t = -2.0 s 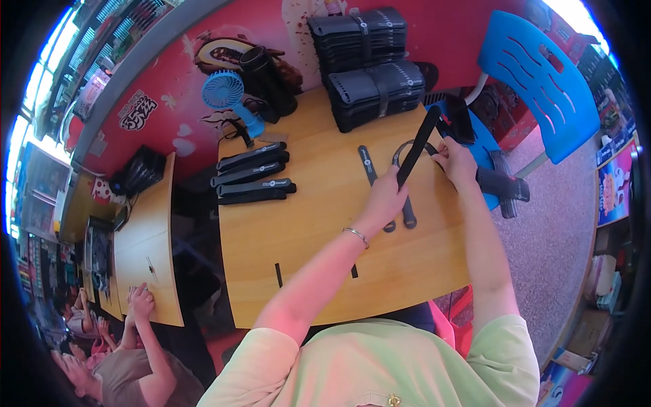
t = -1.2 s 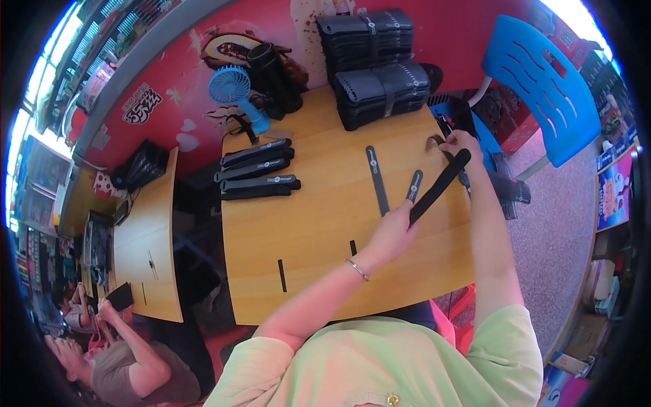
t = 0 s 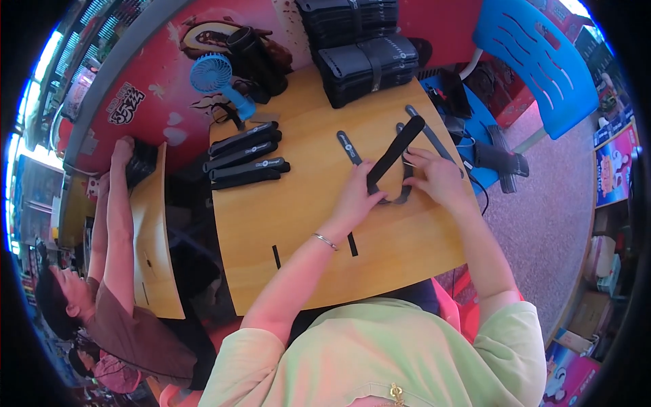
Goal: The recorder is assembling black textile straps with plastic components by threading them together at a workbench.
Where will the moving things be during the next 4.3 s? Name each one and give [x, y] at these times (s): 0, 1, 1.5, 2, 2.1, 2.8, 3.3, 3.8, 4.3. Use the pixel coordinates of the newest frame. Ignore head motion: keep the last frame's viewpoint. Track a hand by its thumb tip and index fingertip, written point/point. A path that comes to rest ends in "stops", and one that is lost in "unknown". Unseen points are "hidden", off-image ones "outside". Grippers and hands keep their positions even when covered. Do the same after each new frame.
bundle of black straps: [394, 153] [423, 138] [421, 138] [431, 148] [433, 148] [299, 183] [252, 236] [277, 217] [275, 220]
black strap with white logo: [359, 166] [388, 143] [388, 142] [397, 144] [398, 144] [401, 152] stops
black strap with white logo: [407, 167] [412, 148] [412, 148] [417, 142] stops
thin wooden stick: hidden hidden hidden hidden hidden [431, 209] [394, 242] [363, 267] [360, 264]
left hand: [385, 189]/[373, 158] [408, 169]/[401, 140] [407, 165]/[402, 139] [409, 170]/[407, 146] [411, 170]/[408, 146] [351, 210]/[340, 219] [305, 254]/[302, 261] [348, 264]/[350, 257] [347, 259]/[350, 257]
right hand: [412, 180]/[414, 155] [438, 148]/[436, 139] [427, 161]/[424, 149] [430, 160]/[429, 149] [431, 160]/[430, 149] [439, 164]/[438, 183] [399, 197]/[404, 219] [363, 231]/[364, 256] [356, 235]/[359, 256]

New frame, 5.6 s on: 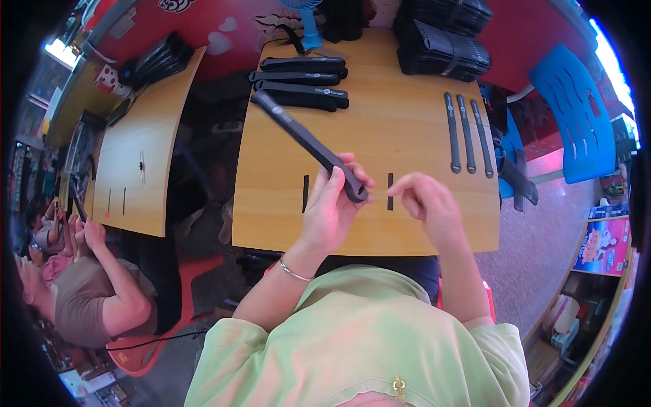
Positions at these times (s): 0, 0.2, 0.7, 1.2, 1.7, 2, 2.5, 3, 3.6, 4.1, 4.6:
bundle of black straps: [313, 146] [293, 157] [285, 168] [282, 174] [292, 215] [283, 207] [281, 146] [302, 115] [336, 134] [314, 137] [379, 172]
thin wooden stick: hidden hidden [384, 201] [384, 202] [375, 201] [372, 191] hidden hidden hidden hidden hidden
left hand: [334, 166]/[353, 155] [346, 174]/[346, 149] [355, 183]/[345, 154] [357, 183]/[345, 156] [360, 188]/[347, 170] [354, 181]/[340, 157] [350, 166]/[322, 138] [356, 171]/[337, 130] [362, 189]/[362, 188] [359, 200]/[358, 200] [354, 238]/[350, 233]
right hand: [414, 177]/[395, 183] [399, 197]/[384, 168] [386, 204]/[376, 172] [382, 202]/[377, 172] [374, 200]/[368, 173] [365, 189]/[361, 165] [363, 176]/[354, 158] [376, 170]/[364, 156] [361, 206]/[362, 177] [374, 184]/[373, 181] [397, 173]/[401, 169]

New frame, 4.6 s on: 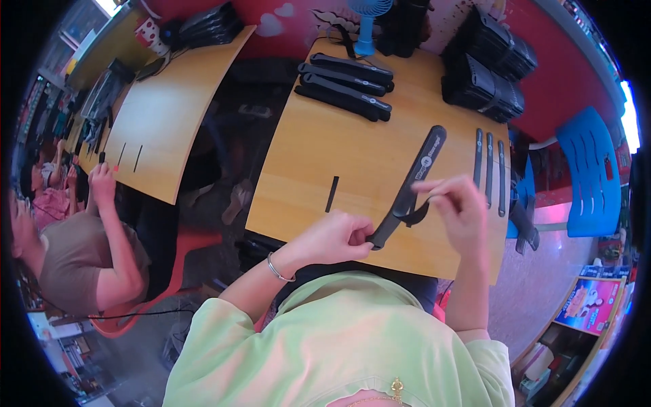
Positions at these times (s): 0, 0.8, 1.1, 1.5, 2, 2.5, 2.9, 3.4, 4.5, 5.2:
bundle of black straps: [410, 188] [372, 189] [375, 191] [319, 227] [330, 171] [339, 166] [328, 162] [312, 171] [328, 155] [337, 133]
black strap with white logo: [407, 217] [360, 229] [384, 221] [493, 152] [450, 159] [464, 157] stops
left hand: [373, 245]/[370, 239] [371, 211]/[378, 198] [370, 221]/[379, 216] [311, 240]/[313, 243] [328, 182]/[349, 178] [351, 198]/[358, 172] [364, 196]/[366, 173] [368, 194]/[360, 174] [364, 179]/[356, 168] [376, 195]/[371, 176]
right hand: [432, 192]/[436, 190] [370, 233]/[360, 214] [379, 219]/[372, 209] [508, 151]/[505, 145] [442, 195]/[451, 177] [459, 191]/[466, 169] [445, 195]/[443, 176] [390, 221]/[390, 194] [385, 201]/[388, 186] [391, 194]/[389, 184]

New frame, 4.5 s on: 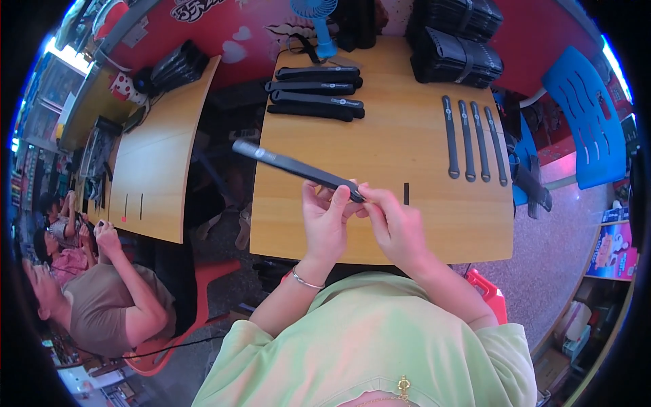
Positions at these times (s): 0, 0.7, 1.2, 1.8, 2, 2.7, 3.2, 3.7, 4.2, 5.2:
bundle of black straps: [303, 171] [306, 148] [291, 167] [318, 167] [321, 167] [349, 181] [318, 235] [299, 190] [308, 177] [278, 204]
black strap with white logo: hidden hidden hidden hidden hidden [352, 212] [431, 119] [412, 128] [433, 130] [433, 132]
left hand: [343, 186]/[334, 176] [359, 198]/[349, 181] [350, 204]/[351, 193] [357, 216]/[365, 223] [362, 225]/[363, 234] [353, 214]/[364, 198] [300, 261]/[310, 255] [304, 211]/[325, 196] [327, 201]/[336, 176] [344, 197]/[333, 181]
right hand: [369, 202]/[368, 188] [373, 194]/[368, 185] [372, 214]/[364, 201] [366, 222]/[362, 208] [374, 205]/[372, 204] [378, 207]/[367, 195] [485, 94]/[476, 92] [436, 156]/[434, 149] [436, 169]/[440, 156] [367, 210]/[362, 178]

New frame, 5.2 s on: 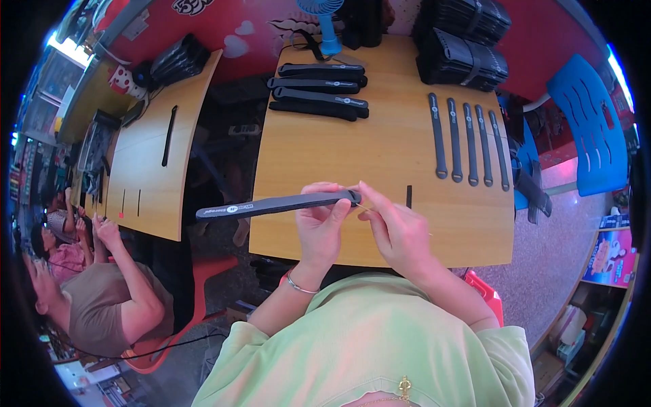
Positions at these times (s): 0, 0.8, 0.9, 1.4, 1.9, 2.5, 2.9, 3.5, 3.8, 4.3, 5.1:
bundle of black straps: [281, 205] [278, 191] [276, 188] [310, 136] [327, 143] [310, 155] [324, 142] [327, 165] [325, 160] [320, 185] [368, 190]
left hand: [348, 200]/[337, 182] [351, 195]/[335, 174] [355, 196]/[342, 176] [350, 192]/[344, 185] [354, 194]/[352, 192] [370, 202]/[369, 196] [384, 196]/[381, 190] [383, 210]/[381, 206] [384, 211]/[383, 206] [371, 207]/[370, 185] [386, 230]/[392, 213]
right hand: [371, 213]/[367, 181] [365, 203]/[357, 182] [364, 202]/[357, 183] [370, 200]/[359, 186] [359, 206]/[364, 186] [374, 199]/[374, 195] [394, 175]/[393, 174] [379, 222]/[380, 187] [387, 201]/[381, 191] [374, 213]/[371, 207] [397, 198]/[396, 194]

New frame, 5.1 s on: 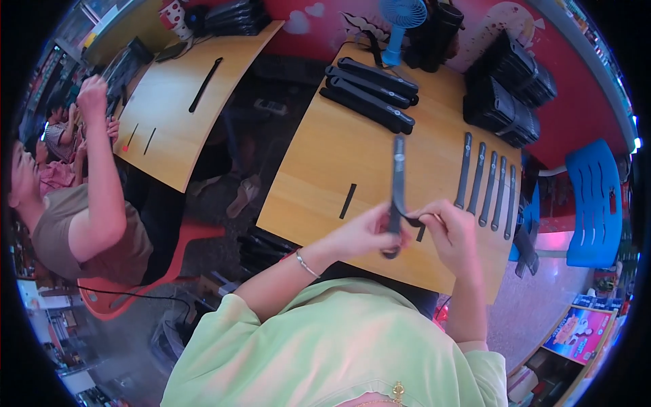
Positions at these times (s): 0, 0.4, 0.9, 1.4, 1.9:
bundle of black straps: [397, 198] [394, 217] [310, 188] [347, 173] [347, 174]
black strap with white logo: [405, 216] [412, 214] [474, 115] [445, 155] [450, 158]
left hand: [402, 240]/[411, 226] [389, 233]/[398, 233] [310, 194]/[331, 201] [348, 179]/[367, 174] [345, 175]/[365, 163]
right hand: [425, 213]/[426, 210] [465, 184]/[463, 185] [503, 133]/[506, 130] [443, 191]/[444, 182] [443, 194]/[448, 182]

